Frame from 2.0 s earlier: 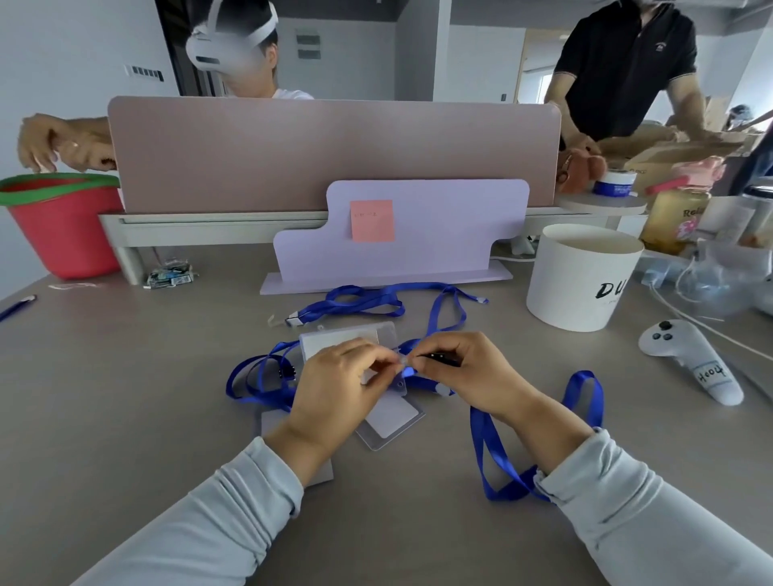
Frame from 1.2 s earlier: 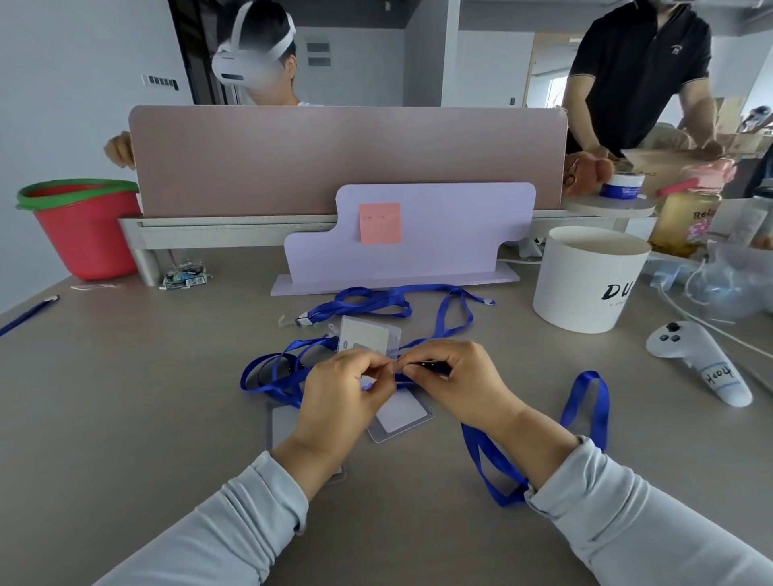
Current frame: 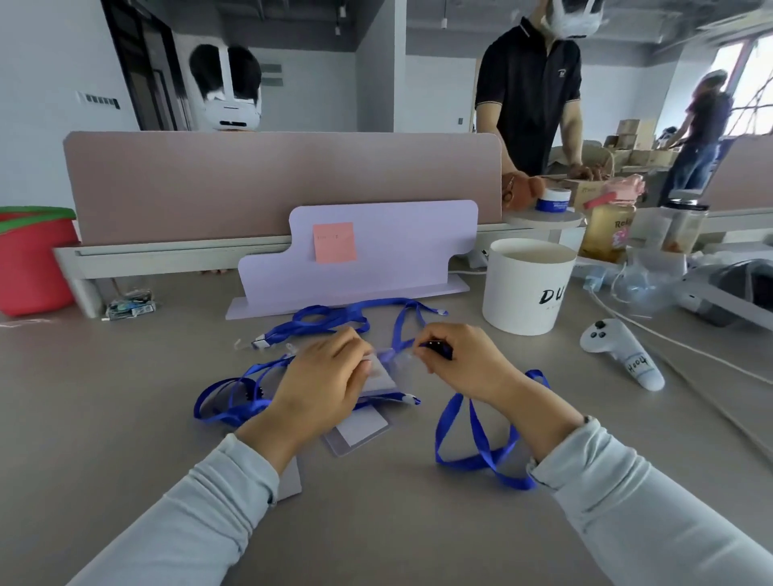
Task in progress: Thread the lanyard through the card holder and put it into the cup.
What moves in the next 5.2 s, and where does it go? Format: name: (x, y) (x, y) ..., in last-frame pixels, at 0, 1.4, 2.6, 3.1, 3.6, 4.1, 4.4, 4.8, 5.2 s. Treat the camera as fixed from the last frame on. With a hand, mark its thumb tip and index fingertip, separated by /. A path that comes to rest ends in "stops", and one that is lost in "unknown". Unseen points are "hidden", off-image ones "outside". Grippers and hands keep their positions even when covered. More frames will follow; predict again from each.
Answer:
clear card holder with white card: (372, 372) (271, 330) (219, 326) (247, 322) (257, 339) (259, 346) (259, 348) (252, 358) (255, 361)
blue lanyard with black buckle: (481, 445) (523, 383) stops
blue lanyard with white clasp: (405, 332) (324, 319) (308, 326) (346, 328) (324, 320) (322, 324) (321, 325) stops
left hand: (368, 358)/(361, 366) (271, 311)/(265, 293) (216, 308)/(213, 298) (242, 305)/(245, 292) (270, 336)/(259, 322) (276, 352)/(261, 328) (273, 352)/(259, 329) (280, 343)/(245, 333) (277, 344)/(269, 339)
right hand: (420, 347)/(418, 360) (374, 344)/(360, 343) (290, 285)/(281, 281) (314, 279)/(308, 273) (309, 320)/(303, 313) (299, 332)/(298, 325) (296, 333)/(296, 324) (291, 333)/(285, 324) (289, 335)/(283, 328)

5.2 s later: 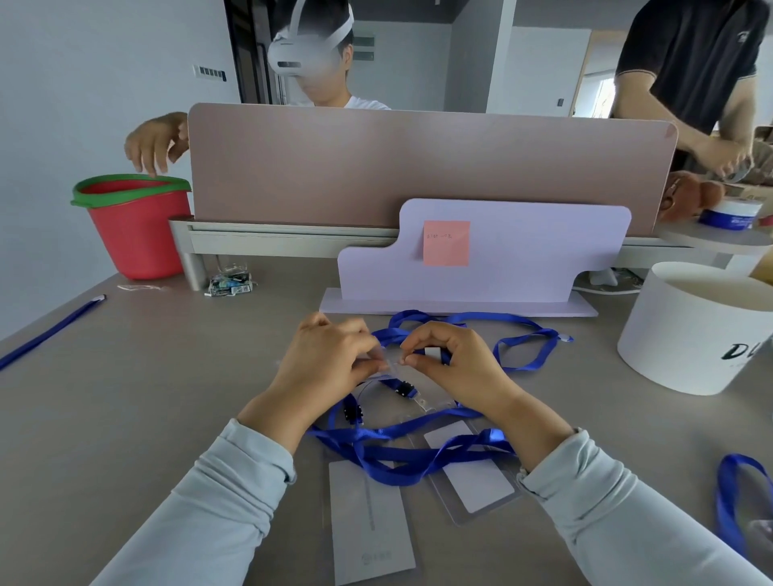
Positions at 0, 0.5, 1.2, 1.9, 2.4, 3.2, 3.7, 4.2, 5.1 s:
clear card holder with white card: (362, 382) (368, 381) (363, 389) (366, 391) (395, 367) (615, 455) (620, 465) (608, 458) (606, 382)
blue lanyard with black buckle: (734, 500) (734, 500) (734, 500) (734, 500) (734, 500) outside outside outside outside
blue lanyard with white clasp: (432, 352) (428, 356) (426, 359) (427, 360) (450, 337) (700, 401) (708, 414) (696, 414) (660, 341)
left hand: (387, 366)/(380, 358) (390, 356)/(389, 348) (392, 357)/(388, 356) (398, 360)/(391, 361) (418, 334)/(414, 334) (680, 382)/(639, 393) (690, 389)/(648, 389) (683, 392)/(636, 389) (646, 304)/(625, 310)
right hand: (403, 357)/(398, 349) (396, 366)/(399, 357) (398, 364)/(394, 354) (400, 363)/(402, 353) (454, 345)/(444, 327) outside/(739, 489) (767, 554)/(740, 513) outside/(708, 515) outside

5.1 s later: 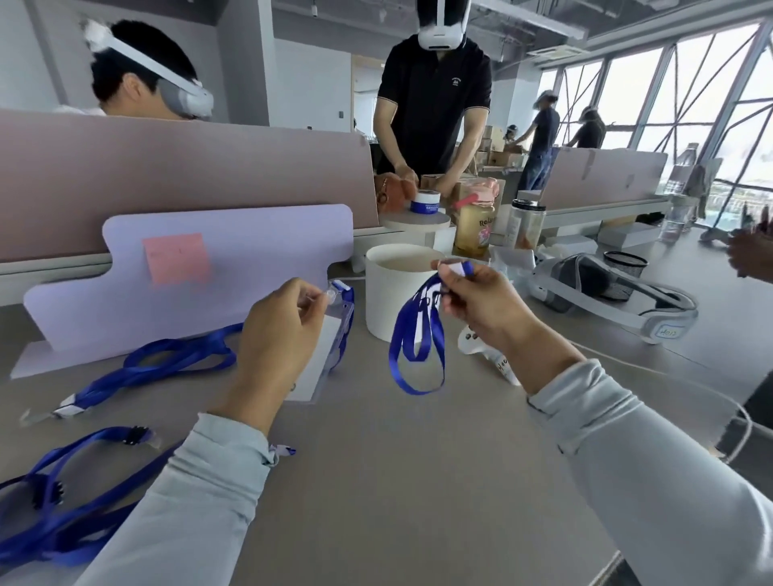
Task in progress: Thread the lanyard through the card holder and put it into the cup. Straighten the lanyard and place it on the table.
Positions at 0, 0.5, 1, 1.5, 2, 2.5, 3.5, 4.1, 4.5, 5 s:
clear card holder with white card: (312, 360) (313, 334) (313, 337) (170, 391) outside hidden hidden hidden hidden hidden
blue lanyard with black buckle: (420, 326) (401, 216) hidden hidden hidden hidden hidden hidden hidden hidden
blue lanyard with white clasp: (343, 314) (318, 270) (322, 279) (284, 359) outside outside outside outside outside outside
left hand: (324, 286)/(317, 294) (308, 269)/(307, 270) (312, 277)/(314, 278) (216, 310)/(213, 322) outside unknown
right hand: (439, 268)/(430, 269) (416, 175)/(409, 185) (399, 235)/(399, 233) (246, 311)/(252, 337) outside unknown

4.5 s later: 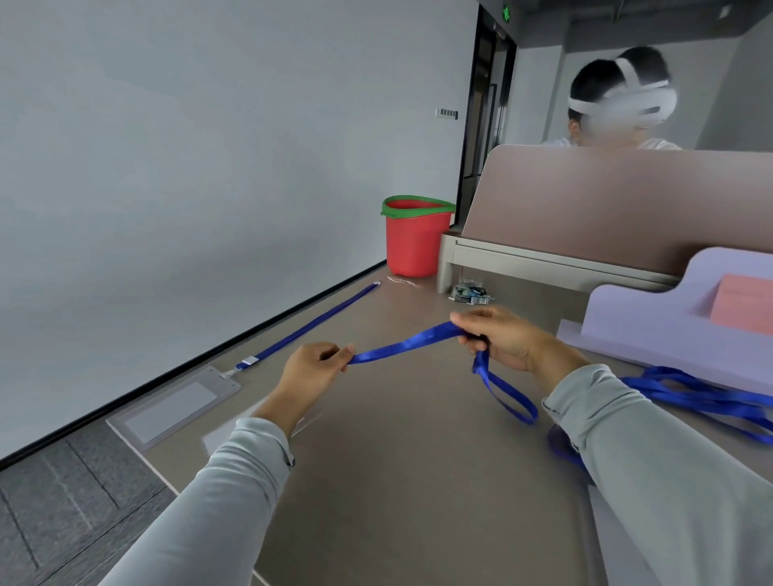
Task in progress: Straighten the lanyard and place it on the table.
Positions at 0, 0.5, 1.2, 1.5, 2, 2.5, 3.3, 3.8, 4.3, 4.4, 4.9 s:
blue lanyard with white clasp: (441, 335) (460, 348) (514, 347) (509, 344) (507, 340) (507, 339) (508, 335) (508, 338) stops
left hand: (353, 343)/(346, 369) (376, 353)/(369, 364) (485, 335)/(486, 358) (474, 332)/(476, 346) (465, 334)/(468, 345) (468, 332)/(469, 347) (455, 328)/(458, 342) (460, 325)/(462, 347) (462, 325)/(460, 343) (459, 326)/(457, 341) (452, 334)/(452, 347)
right hand: (447, 319)/(458, 334) (479, 315)/(490, 337) (512, 329)/(527, 355) (542, 336)/(544, 352) (598, 327)/(602, 334) (607, 329)/(583, 326) (596, 332)/(586, 338) (586, 332)/(579, 343) (576, 351)/(567, 338) (577, 348)/(568, 339) (591, 337)/(593, 316)

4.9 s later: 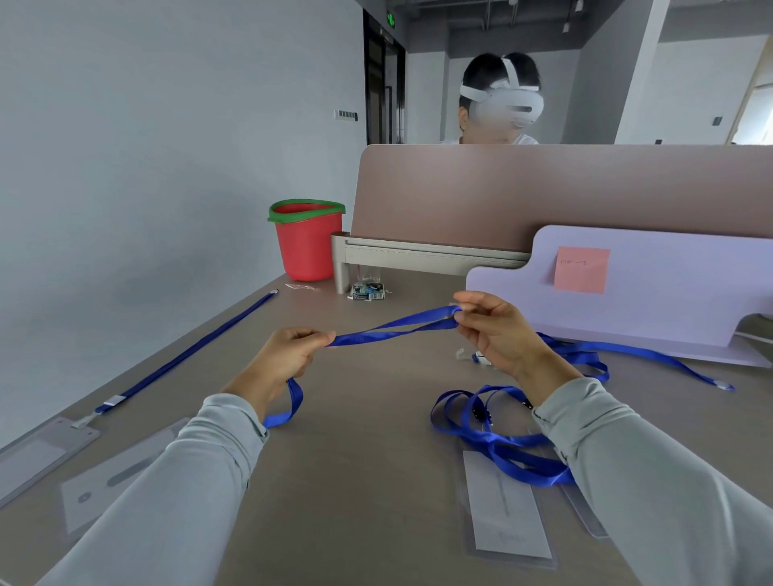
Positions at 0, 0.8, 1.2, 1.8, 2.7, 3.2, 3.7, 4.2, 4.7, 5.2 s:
clear card holder with white card: (120, 477) (120, 477) (120, 477) (120, 477) (120, 477) (120, 477) (135, 476) (128, 479) (87, 497) (79, 489)
blue lanyard with white clasp: (379, 332) (386, 335) (379, 340) (327, 331) (264, 342) (269, 354) (268, 364) (258, 368) (248, 364) (246, 356)
left hand: (332, 334)/(332, 347) (345, 335)/(346, 348) (337, 331)/(339, 345) (289, 330)/(290, 337) (243, 342)/(246, 350) (242, 343)/(241, 344) (196, 420)/(196, 408) (149, 466)/(166, 463) (118, 477)/(132, 453) (103, 477)/(116, 451)
right hand: (455, 317)/(453, 297) (465, 318)/(472, 323) (447, 340)/(436, 333) (399, 331)/(392, 312) (317, 308)/(316, 304) (282, 329)/(294, 326) (278, 358)/(243, 363) (262, 370)/(260, 375) (209, 391)/(234, 388) (184, 403)/(228, 363)

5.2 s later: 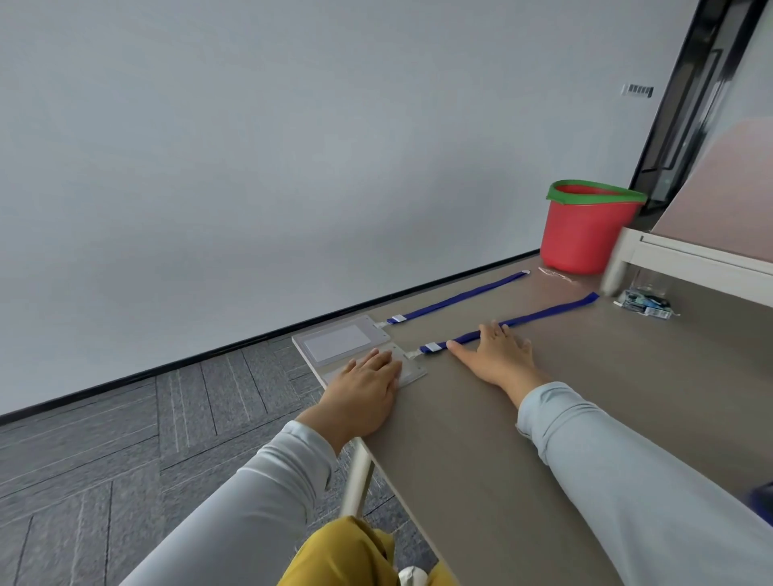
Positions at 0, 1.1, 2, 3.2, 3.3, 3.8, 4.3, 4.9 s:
blue lanyard with white clasp: (507, 324) (506, 323) (514, 310) (484, 318) (483, 318) (486, 317) (488, 316) (498, 316)
left hand: (398, 372)/(403, 357) (387, 369)/(393, 369) (472, 320)/(479, 329) (427, 308)/(435, 306) (410, 330)/(416, 325) (389, 369)/(389, 375) (388, 373)/(389, 375) (449, 367)/(452, 347)
right hand: (449, 342)/(484, 323) (450, 343)/(481, 322) (509, 313)/(521, 312) (473, 314)/(486, 301) (458, 319)/(473, 306) (444, 335)/(469, 318) (442, 335)/(468, 314) (510, 339)/(515, 321)

